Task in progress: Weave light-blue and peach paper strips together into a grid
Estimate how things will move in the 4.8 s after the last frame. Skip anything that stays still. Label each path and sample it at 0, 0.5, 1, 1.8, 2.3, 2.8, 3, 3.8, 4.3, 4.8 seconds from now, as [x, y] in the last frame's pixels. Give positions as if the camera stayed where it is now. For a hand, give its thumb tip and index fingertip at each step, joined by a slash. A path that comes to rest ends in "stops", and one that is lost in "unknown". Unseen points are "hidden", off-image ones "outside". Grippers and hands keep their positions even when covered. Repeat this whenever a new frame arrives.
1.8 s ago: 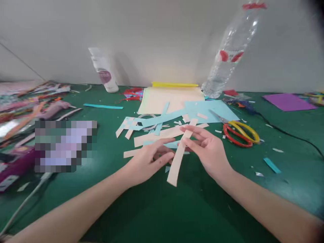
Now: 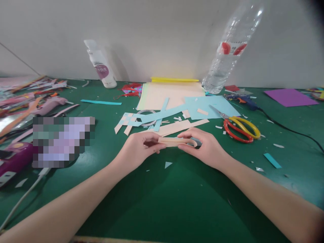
peach paper strip: [172, 141] [174, 144] [173, 144] [173, 137] [174, 134] [173, 134] [173, 134] [174, 133] [174, 133] [174, 152]
left hand: [167, 145]/[165, 146] [169, 145]/[169, 149] [167, 143]/[169, 146] [162, 137]/[164, 139] [162, 134]/[163, 137] [162, 134]/[162, 138] [162, 134]/[162, 138] [161, 134]/[162, 138] [161, 133]/[161, 136] [170, 154]/[177, 154]
right hand: [180, 145]/[178, 139] [181, 146]/[178, 148] [180, 146]/[180, 147] [184, 139]/[183, 141] [187, 134]/[186, 133] [188, 132]/[186, 130] [188, 132]/[186, 131] [190, 131]/[187, 129] [190, 132]/[188, 134] [179, 150]/[172, 150]

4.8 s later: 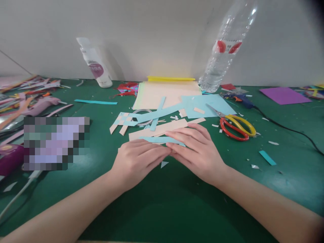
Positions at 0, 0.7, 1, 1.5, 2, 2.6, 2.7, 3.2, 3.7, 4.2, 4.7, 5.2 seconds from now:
peach paper strip: [169, 151] [168, 132] [169, 131] [168, 131] [171, 155] stops
light-blue paper strip: [163, 140] [163, 140] [163, 140] [163, 140] [168, 139] [169, 140] [169, 140] [169, 135] [172, 126] [167, 113] [170, 127] [169, 139]
left hand: [165, 153]/[171, 154] [149, 132]/[155, 133] [150, 133]/[155, 134] [145, 126]/[150, 129] [155, 142]/[158, 137] [153, 141]/[156, 139] [153, 141]/[156, 138] [155, 136]/[152, 138] [150, 133]/[147, 141] [146, 126]/[149, 133] [159, 133]/[161, 121] [162, 139]/[170, 132]
right hand: [173, 150]/[166, 149] [185, 132]/[183, 136] [187, 130]/[184, 134] [187, 130]/[188, 135] [183, 138]/[187, 142] [180, 140]/[181, 140] [181, 140]/[182, 139] [187, 132]/[186, 138] [192, 125]/[191, 116] [190, 130]/[184, 119] [180, 145]/[177, 114] [178, 144]/[175, 139]

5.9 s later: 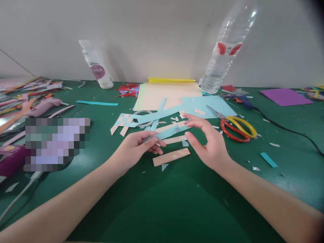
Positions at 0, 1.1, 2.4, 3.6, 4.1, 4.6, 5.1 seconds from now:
light-blue paper strip: [168, 133] [170, 138] [169, 135] [170, 148] [167, 133] [167, 135] [176, 149]
light-blue paper strip: [183, 128] [183, 128] [183, 128] [183, 128] [183, 128] [177, 133] [172, 137]
left hand: [159, 138]/[163, 143] [158, 142]/[164, 140] [156, 136]/[159, 137] [161, 151]/[172, 151] [150, 134]/[157, 133] [153, 134]/[155, 138] [153, 138]/[155, 137]
right hand: [188, 135]/[184, 126] [180, 140]/[178, 139] [183, 135]/[181, 136] [176, 147]/[171, 147] [181, 136]/[181, 135] [185, 132]/[184, 136] [188, 134]/[198, 142]

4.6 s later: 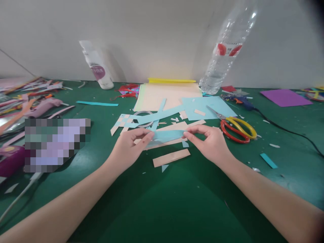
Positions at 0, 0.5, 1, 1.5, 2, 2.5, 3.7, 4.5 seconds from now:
light-blue paper strip: [168, 136] [177, 150] [176, 150] [176, 150] [176, 150] [176, 150] hidden hidden
light-blue paper strip: [174, 135] [172, 137] [170, 140] [172, 118] [166, 140] [164, 137] [171, 139] [169, 136]
left hand: [154, 134]/[155, 139] [154, 138]/[155, 138] [155, 145]/[156, 142] [152, 132]/[150, 132] [162, 143]/[165, 142] [161, 141]/[161, 137] [160, 141]/[160, 143] [157, 139]/[159, 139]
right hand: [186, 133]/[184, 137] [189, 135]/[198, 143] [192, 131]/[191, 136] [187, 144]/[178, 130] [179, 149]/[172, 125] [182, 147]/[175, 143] [181, 140]/[183, 136] [184, 136]/[183, 134]

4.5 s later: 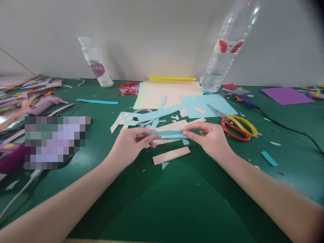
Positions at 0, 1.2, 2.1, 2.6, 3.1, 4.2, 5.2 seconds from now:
light-blue paper strip: [169, 133] [170, 132] [171, 143] [172, 143] [171, 136] [169, 142] [173, 149]
left hand: [157, 136]/[159, 136] [157, 135]/[158, 136] [161, 145]/[168, 144] [162, 147]/[169, 145] [155, 134]/[158, 136] [154, 135]/[155, 123] [159, 142]/[161, 139]
right hand: [184, 133]/[183, 131] [187, 129]/[188, 126] [178, 146]/[173, 146] [181, 145]/[174, 148] [186, 133]/[184, 133] [186, 134]/[187, 138] [182, 139]/[180, 139]

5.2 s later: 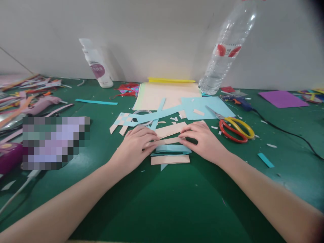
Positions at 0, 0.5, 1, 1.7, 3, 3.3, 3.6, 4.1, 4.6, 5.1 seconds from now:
peach paper strip: [167, 141] [168, 142] [168, 142] [168, 142] [167, 135] [167, 133] [167, 135] [166, 135] [169, 129] [167, 134]
left hand: [158, 143]/[160, 141] [158, 146]/[164, 143] [157, 144]/[159, 145] [156, 144]/[159, 144] [162, 147]/[161, 137] [157, 143]/[159, 141] [155, 140]/[158, 141] [153, 137]/[159, 133] [152, 136]/[154, 133] [154, 138]/[158, 138]
right hand: [181, 140]/[179, 140] [182, 141]/[178, 141] [182, 142]/[179, 139] [181, 140]/[178, 139] [179, 148]/[172, 147] [177, 152]/[169, 147] [180, 147]/[175, 144] [181, 141]/[175, 138] [196, 123]/[190, 127] [193, 126]/[189, 116]

